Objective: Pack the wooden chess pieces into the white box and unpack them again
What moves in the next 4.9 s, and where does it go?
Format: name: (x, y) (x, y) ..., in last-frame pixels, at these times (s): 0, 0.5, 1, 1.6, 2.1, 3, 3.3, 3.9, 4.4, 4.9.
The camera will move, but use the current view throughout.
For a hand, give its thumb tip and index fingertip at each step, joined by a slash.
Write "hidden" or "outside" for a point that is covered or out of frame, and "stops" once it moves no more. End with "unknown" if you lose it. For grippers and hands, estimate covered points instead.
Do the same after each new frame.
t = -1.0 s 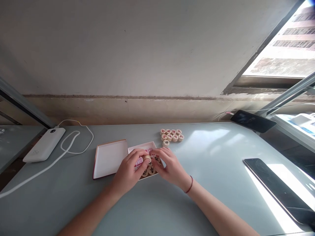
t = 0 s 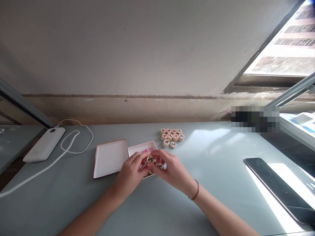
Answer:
round wooden chess piece: (150, 159) (145, 146) (143, 147) (148, 156) (174, 141) stops
left hand: (149, 162)/(151, 154) (149, 162)/(152, 156) (140, 152)/(143, 147) (148, 156)/(149, 155) (147, 158)/(149, 156) (147, 161)/(150, 160) (147, 161)/(151, 162) (153, 171)/(155, 161) (148, 164)/(155, 159) (149, 166)/(156, 162)
right hand: (152, 164)/(151, 158) (161, 154)/(159, 153) (159, 155)/(157, 154) (153, 161)/(146, 155) (176, 146)/(172, 143) (176, 145)/(173, 142) (174, 144)/(173, 142) (160, 152)/(157, 152) (158, 157)/(158, 165) (158, 157)/(157, 166)

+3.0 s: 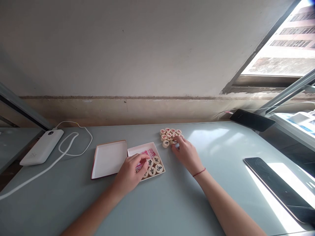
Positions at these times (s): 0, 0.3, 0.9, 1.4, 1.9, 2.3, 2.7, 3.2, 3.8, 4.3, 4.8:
round wooden chess piece: (150, 163) (150, 163) (150, 164) (150, 164) (151, 166) (148, 159) (178, 144) (178, 144) (178, 145) hidden hidden
round wooden chess piece: hidden hidden hidden hidden hidden hidden (143, 157) (150, 162) (178, 142) stops
left hand: (147, 162)/(150, 162) (147, 163)/(151, 163) (153, 173)/(155, 163) (148, 165)/(155, 160) (149, 167)/(156, 163) (148, 161)/(151, 157) (145, 159)/(147, 154) (151, 166)/(152, 158) (153, 168)/(155, 160) (150, 167)/(155, 163) (154, 173)/(155, 161)
right hand: (176, 146)/(173, 143) (174, 145)/(173, 143) (160, 153)/(156, 153) (158, 158)/(158, 166) (158, 158)/(158, 168) (155, 163)/(150, 159) (179, 143)/(176, 144) (178, 141)/(179, 145) (178, 140)/(182, 149) (176, 146)/(179, 144) (169, 146)/(167, 144)

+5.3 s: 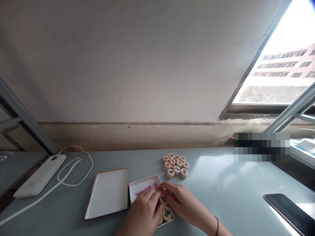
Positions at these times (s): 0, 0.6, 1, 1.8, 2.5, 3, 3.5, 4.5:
round wooden chess piece: (163, 200) (162, 197) (164, 191) (192, 173) (193, 174) hidden hidden hidden
round wooden chess piece: hidden hidden (159, 194) (156, 195) (167, 188) (190, 172) stops
round wooden chess piece: hidden hidden hidden hidden hidden (141, 218) (139, 213) (154, 202)
left hand: (160, 204)/(165, 195) (157, 201)/(166, 190) (154, 197)/(159, 191) (156, 199)/(156, 191) (157, 203)/(158, 189) (154, 222)/(157, 201) (147, 234)/(147, 206) (154, 203)/(155, 203)
right hand: (165, 191)/(158, 193) (166, 194)/(163, 201) (165, 191)/(162, 191) (195, 173)/(193, 173) (171, 186)/(171, 193) (191, 171)/(198, 181) (169, 189)/(167, 188) (158, 207)/(156, 207)

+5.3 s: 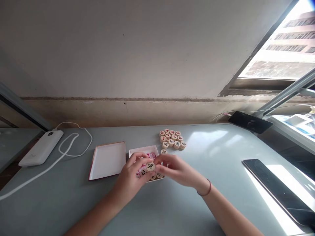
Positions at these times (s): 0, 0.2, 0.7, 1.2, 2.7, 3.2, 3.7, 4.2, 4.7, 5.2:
round wooden chess piece: (150, 167) (158, 159) (166, 152) (167, 151) hidden (168, 152) stops
round wooden chess piece: (143, 172) (143, 172) (143, 172) (145, 173) (144, 168) (174, 146) hidden hidden hidden hidden
round wooden chess piece: hidden hidden hidden hidden (144, 171) (145, 160) (150, 166) (175, 153) (175, 151) (174, 149)
left hand: (151, 170)/(153, 163) (151, 171)/(152, 159) (148, 169)/(151, 161) (150, 173)/(153, 168) (145, 173)/(147, 171) (147, 165)/(146, 162) (154, 172)/(152, 164) (156, 176)/(156, 165) (155, 179)/(153, 166) (155, 184)/(153, 177)
right hand: (156, 165)/(159, 171) (159, 159)/(163, 166) (166, 154)/(175, 157) (168, 156)/(172, 158) (160, 176)/(158, 162) (174, 148)/(177, 154) (171, 153)/(178, 161) (174, 151)/(183, 160) (176, 156)/(185, 161) (160, 174)/(158, 170)

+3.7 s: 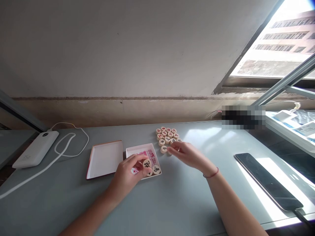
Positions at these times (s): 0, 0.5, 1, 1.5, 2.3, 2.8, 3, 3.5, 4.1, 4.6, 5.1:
round wooden chess piece: (147, 163) (171, 149) (171, 148) stops
round wooden chess piece: (149, 171) (149, 171) (149, 171) (150, 174) (172, 145) (176, 151) (177, 150) hidden hidden hidden hidden
round wooden chess piece: hidden hidden hidden hidden (145, 160) (150, 164) (153, 170) (177, 149) (176, 147) stops
round wooden chess piece: (156, 170) (156, 170) (156, 170) (156, 170) (156, 170) (156, 170) (156, 170) (156, 170) (156, 170) (160, 176) (164, 160)
left hand: (150, 168)/(149, 161) (152, 172)/(153, 162) (152, 175)/(150, 163) (152, 180)/(150, 173) (146, 164)/(147, 162) (151, 168)/(151, 163) (154, 172)/(155, 166) (152, 171)/(154, 165) (155, 176)/(157, 164) (157, 180)/(163, 177) (155, 173)/(156, 166)
right hand: (167, 150)/(174, 157) (170, 148)/(179, 156) (172, 153)/(181, 157) (157, 170)/(155, 166) (175, 148)/(175, 151) (172, 149)/(179, 155) (155, 167)/(161, 173) (179, 147)/(187, 156) (175, 154)/(183, 158) (164, 164)/(157, 170) (167, 158)/(168, 163)

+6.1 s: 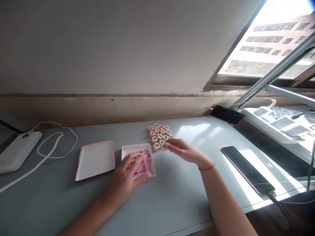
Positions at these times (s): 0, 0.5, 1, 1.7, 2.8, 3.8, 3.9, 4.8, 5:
white box tray: (138, 161) (139, 159) (138, 160) (135, 159) (139, 158) (129, 151) stops
folded red-lined chess board sheet: (140, 164) (140, 164) (137, 163) (134, 159) (171, 161) (170, 163) stops
round wooden chess piece: (165, 146) (175, 144) stops
left hand: (148, 172)/(147, 158) (144, 174)/(144, 177) (128, 171)/(128, 162) (118, 184)/(116, 165) (139, 176)/(137, 166) (110, 164)/(117, 156) (109, 163)/(116, 156) (146, 195)/(150, 191) (142, 193)/(149, 189)
right hand: (165, 147)/(170, 154) (174, 146)/(183, 151) (150, 154)/(148, 154) (141, 160)/(140, 160) (175, 158)/(172, 156) (141, 165)/(136, 164) (141, 165)/(136, 163) unknown

